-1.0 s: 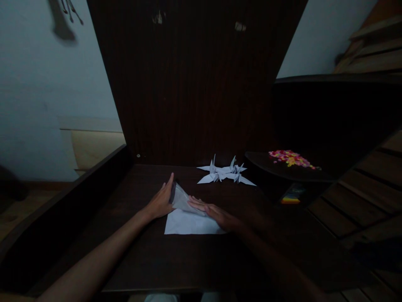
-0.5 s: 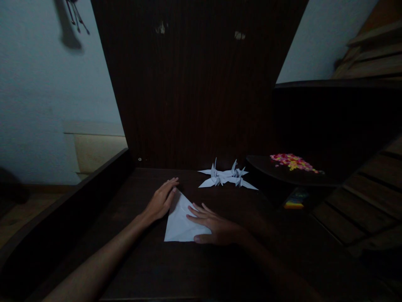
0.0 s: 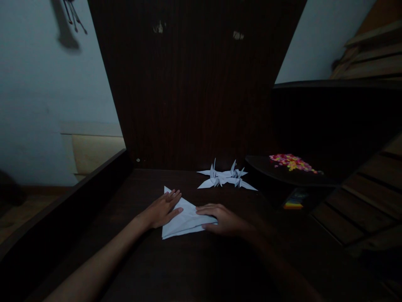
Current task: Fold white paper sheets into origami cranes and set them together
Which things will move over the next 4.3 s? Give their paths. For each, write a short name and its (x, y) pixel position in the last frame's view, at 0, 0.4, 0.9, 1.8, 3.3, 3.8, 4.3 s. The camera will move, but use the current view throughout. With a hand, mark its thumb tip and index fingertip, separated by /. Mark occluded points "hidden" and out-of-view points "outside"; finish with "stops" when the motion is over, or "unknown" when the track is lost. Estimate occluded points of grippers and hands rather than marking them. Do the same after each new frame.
left hand: (181, 211)/(183, 196) (179, 209)/(181, 195) (177, 208)/(180, 194) (186, 223)/(187, 199) (179, 210)/(176, 189) (176, 202)/(169, 193) (170, 188)/(163, 179)
right hand: (205, 229)/(196, 213) (214, 217)/(200, 213) (218, 220)/(208, 214) (204, 225)/(201, 205) (190, 228)/(190, 204) stops

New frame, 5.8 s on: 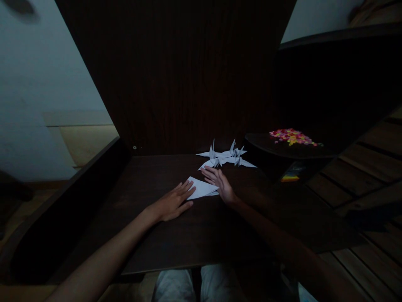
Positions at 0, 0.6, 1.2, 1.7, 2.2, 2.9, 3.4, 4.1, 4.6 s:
white paper sheet: (199, 189) (194, 189) (191, 188) (189, 190) (196, 191) (197, 191) (196, 192) (195, 198) (189, 192)
left hand: (190, 204)/(198, 189) (193, 204)/(196, 187) (187, 193)/(186, 178) (185, 182)/(184, 175) (191, 189)/(190, 182) (192, 190)/(195, 184) (192, 190)/(194, 186) (195, 193)/(194, 191) (188, 182)/(188, 186)
right hand: (219, 170)/(203, 166) (197, 203)/(193, 185) (197, 202)/(192, 187) (198, 203)/(192, 187) (197, 206)/(191, 185) (196, 221)/(189, 189) (196, 222)/(190, 184) (196, 198)/(196, 198) (197, 194)/(198, 197)

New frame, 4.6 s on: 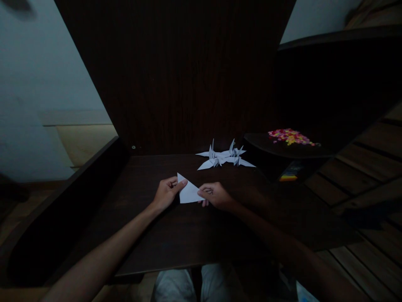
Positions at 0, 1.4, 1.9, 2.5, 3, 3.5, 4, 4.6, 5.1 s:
white paper sheet: (188, 191) (194, 199) (199, 196) (195, 187) (196, 195) (192, 193) (192, 191) (191, 191) (188, 188)
left hand: (188, 182)/(187, 186) (193, 200)/(194, 201) (194, 192)/(193, 198) (190, 185)/(191, 189) (191, 191)/(193, 191) (181, 187)/(189, 180) (183, 185)/(189, 181) (184, 189)/(189, 178) (182, 185)/(184, 174)
right hand: (196, 194)/(198, 197) (197, 194)/(198, 196) (202, 184)/(204, 188) (197, 200)/(199, 201) (202, 185)/(199, 177) (203, 184)/(202, 178) (206, 180)/(206, 183) (204, 181)/(203, 181) (202, 197)/(197, 179)

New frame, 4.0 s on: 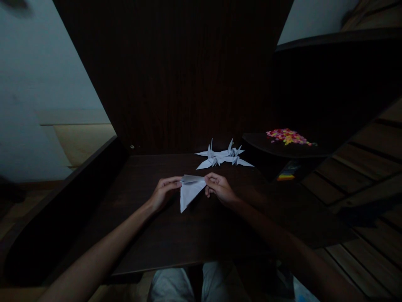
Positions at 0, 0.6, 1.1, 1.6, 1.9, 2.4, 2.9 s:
white paper sheet: (190, 190) (190, 190) (186, 187) (191, 180) (187, 190) (193, 198) (189, 182)
left hand: (182, 185)/(188, 180) (183, 189)/(187, 177) (181, 184)/(182, 174) (179, 191)/(184, 179) (183, 189)/(182, 188) (193, 196)/(190, 201) (177, 184)/(175, 187)
right hand: (204, 179)/(204, 182) (203, 180)/(202, 181) (200, 196)/(196, 179) (209, 175)/(209, 180) (203, 180)/(205, 186) (205, 184)/(198, 193) (206, 182)/(206, 184)

